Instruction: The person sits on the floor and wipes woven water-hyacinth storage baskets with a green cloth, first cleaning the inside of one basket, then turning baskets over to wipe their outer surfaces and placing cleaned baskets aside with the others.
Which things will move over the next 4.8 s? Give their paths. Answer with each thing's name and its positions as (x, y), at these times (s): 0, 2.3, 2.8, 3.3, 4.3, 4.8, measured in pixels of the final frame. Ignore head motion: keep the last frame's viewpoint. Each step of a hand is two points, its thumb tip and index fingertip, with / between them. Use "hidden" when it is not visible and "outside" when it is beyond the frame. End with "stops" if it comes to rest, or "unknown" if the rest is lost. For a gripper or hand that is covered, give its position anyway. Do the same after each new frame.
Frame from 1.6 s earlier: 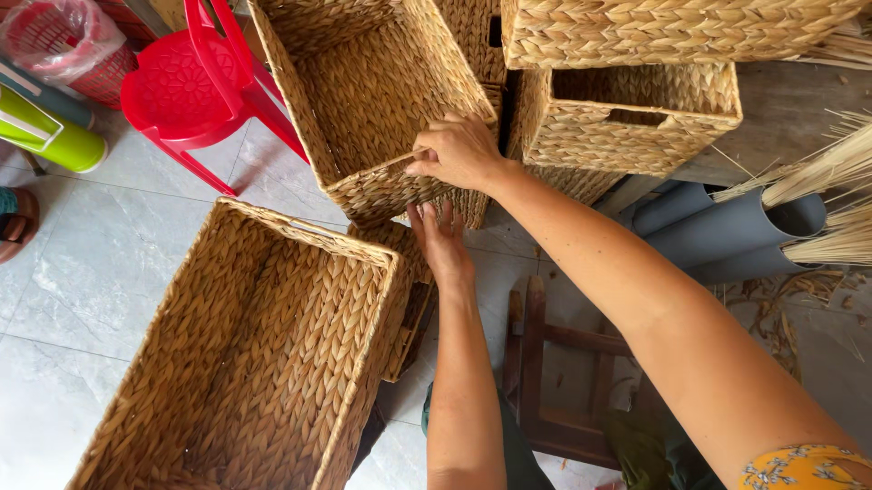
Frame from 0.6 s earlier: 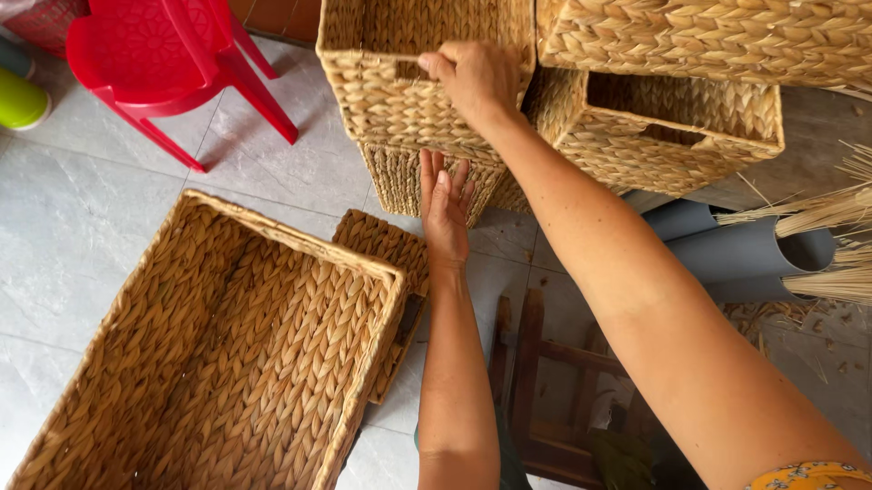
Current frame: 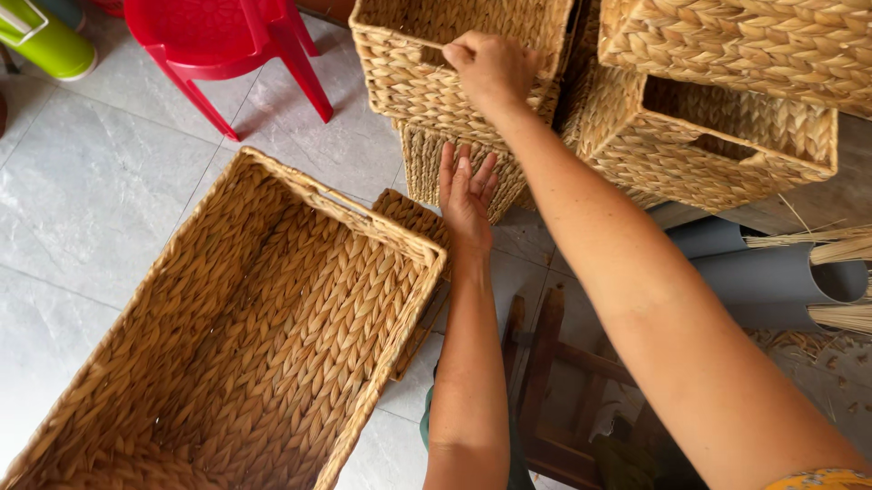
woven water-hyacinth basket: (461, 61) outside stops
woven water-hyacinth basket: (409, 231) (409, 231) (409, 231) (409, 231) (365, 197) (224, 139)
left hand: (460, 159)/(448, 142) (498, 174)/(498, 158) (505, 173)/(504, 159) (471, 175)/(465, 155) (227, 324)/(212, 308) (289, 348)/(146, 267)

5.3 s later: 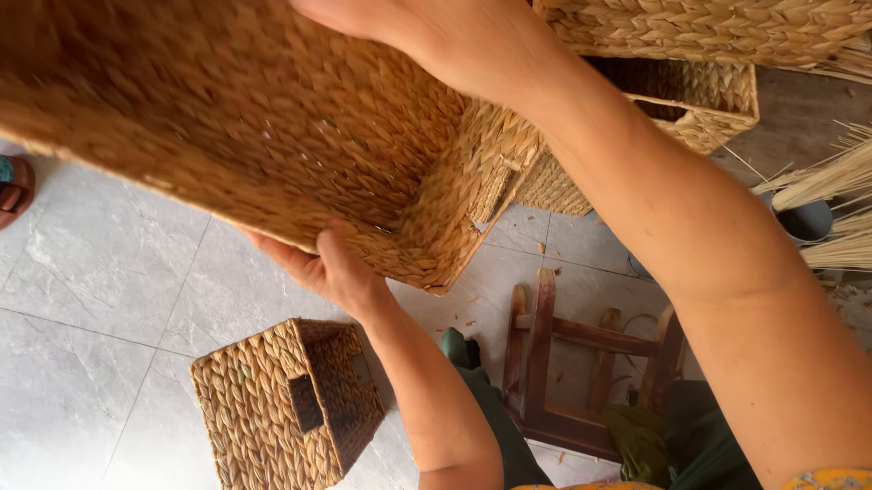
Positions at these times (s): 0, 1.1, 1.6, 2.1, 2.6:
woven water-hyacinth basket: (688, 98) (688, 98) (688, 98) (673, 114) (658, 109)
left hand: (339, 232)/(244, 218) (312, 247)/(245, 235) (312, 249)/(242, 237) (313, 245)/(244, 239) (317, 244)/(245, 228)

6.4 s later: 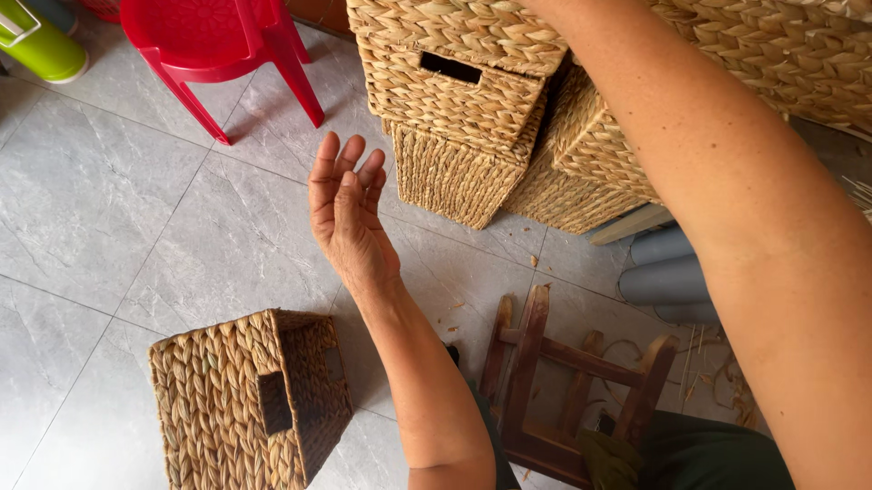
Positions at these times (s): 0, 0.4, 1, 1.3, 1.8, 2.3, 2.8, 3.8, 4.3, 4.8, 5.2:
woven water-hyacinth basket: (248, 402) (248, 402) (248, 402) (248, 402) (245, 401) (253, 432) (236, 444) hidden hidden hidden hidden
left hand: (349, 174)/(329, 140) (348, 171)/(333, 140) (380, 227)/(373, 204) (387, 387)/(380, 369) (294, 393)/(260, 375) (299, 409)/(289, 430) outside unknown

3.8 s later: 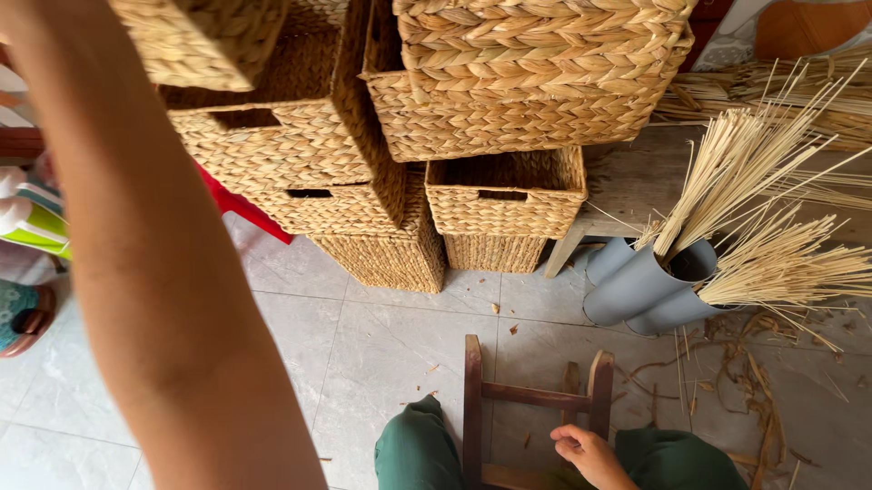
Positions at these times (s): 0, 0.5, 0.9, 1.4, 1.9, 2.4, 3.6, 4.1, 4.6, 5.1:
metal scissors: hidden hidden hidden outside outside outside (692, 286) (697, 277) stops
right hand: (547, 440)/(544, 430) (544, 450)/(542, 439) (535, 450)/(532, 439) (540, 456)/(534, 444) outside outside (683, 261)/(688, 253) (700, 326)/(700, 310) outside outside

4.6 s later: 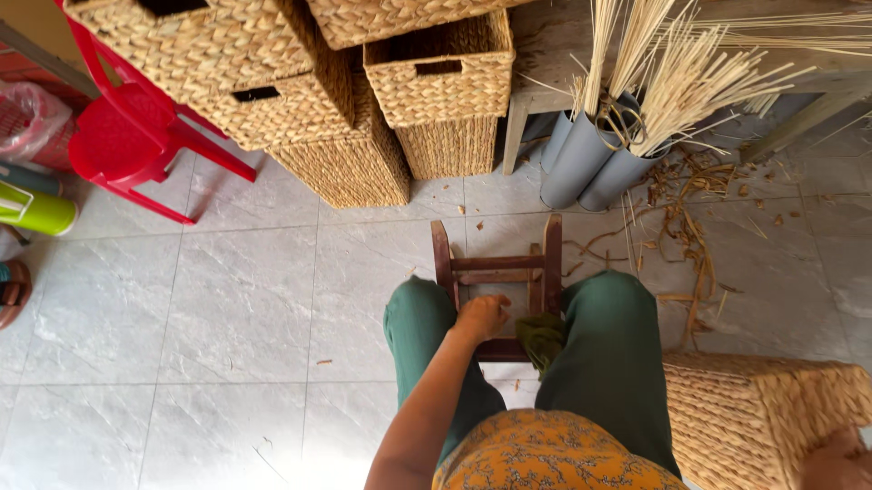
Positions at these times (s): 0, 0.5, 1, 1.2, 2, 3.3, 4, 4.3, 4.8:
woven water-hyacinth basket: (763, 422) (772, 436) (805, 398) (754, 379) (587, 316) (517, 271) (494, 274) (494, 266) (485, 245)
green cloth: (541, 340) (541, 340) (541, 340) (541, 340) (541, 340) (541, 340) (541, 340) (552, 360) (629, 369)
left hand: (509, 310)/(510, 299) (517, 336)/(517, 322) (492, 343)/(496, 329) (484, 340)/(487, 327) (366, 318)/(402, 281) (337, 347)/(357, 307) (353, 311)/(361, 304) (356, 302)/(362, 299) (351, 282)/(351, 280)
right hand: (832, 421)/(844, 421) (832, 432)/(859, 442) outside unknown

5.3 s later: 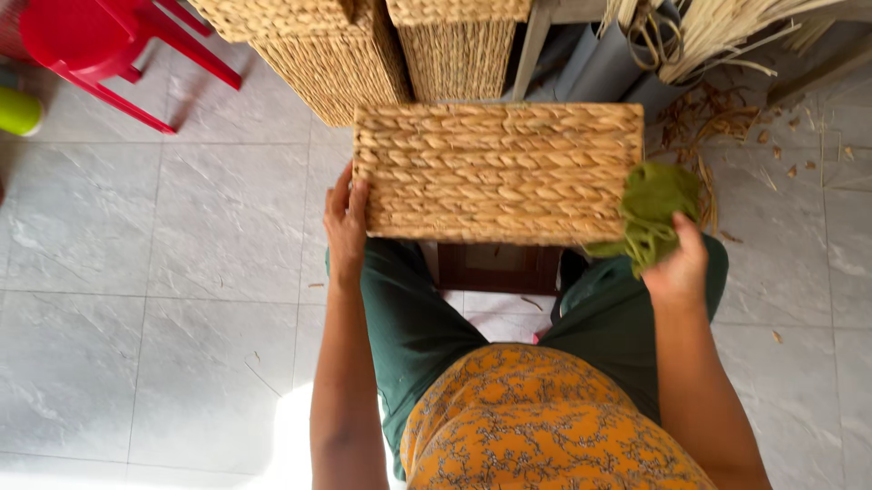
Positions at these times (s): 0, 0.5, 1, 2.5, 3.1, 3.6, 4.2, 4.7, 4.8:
woven water-hyacinth basket: (497, 173) (535, 226) (531, 221) (527, 225) (529, 222) (526, 224) (523, 215) (520, 221) (525, 222)
green cloth: (654, 211) (683, 261) (653, 214) (554, 195) (441, 242) (631, 238) (415, 277) (619, 212) (580, 211)
left hand: (361, 182)/(350, 166) (397, 230)/(384, 218) (397, 170)/(403, 154) (383, 184)/(396, 176) (382, 185)/(393, 176) (382, 187)/(394, 178) (373, 180)/(388, 177) stops
right hand: (681, 217)/(668, 190) (692, 263)/(689, 237) (643, 233)/(660, 207) (567, 216)/(571, 193) (430, 279)/(427, 251) (631, 258)/(648, 234) (418, 311)/(404, 289) (611, 232)/(636, 209) (552, 236)/(573, 212)

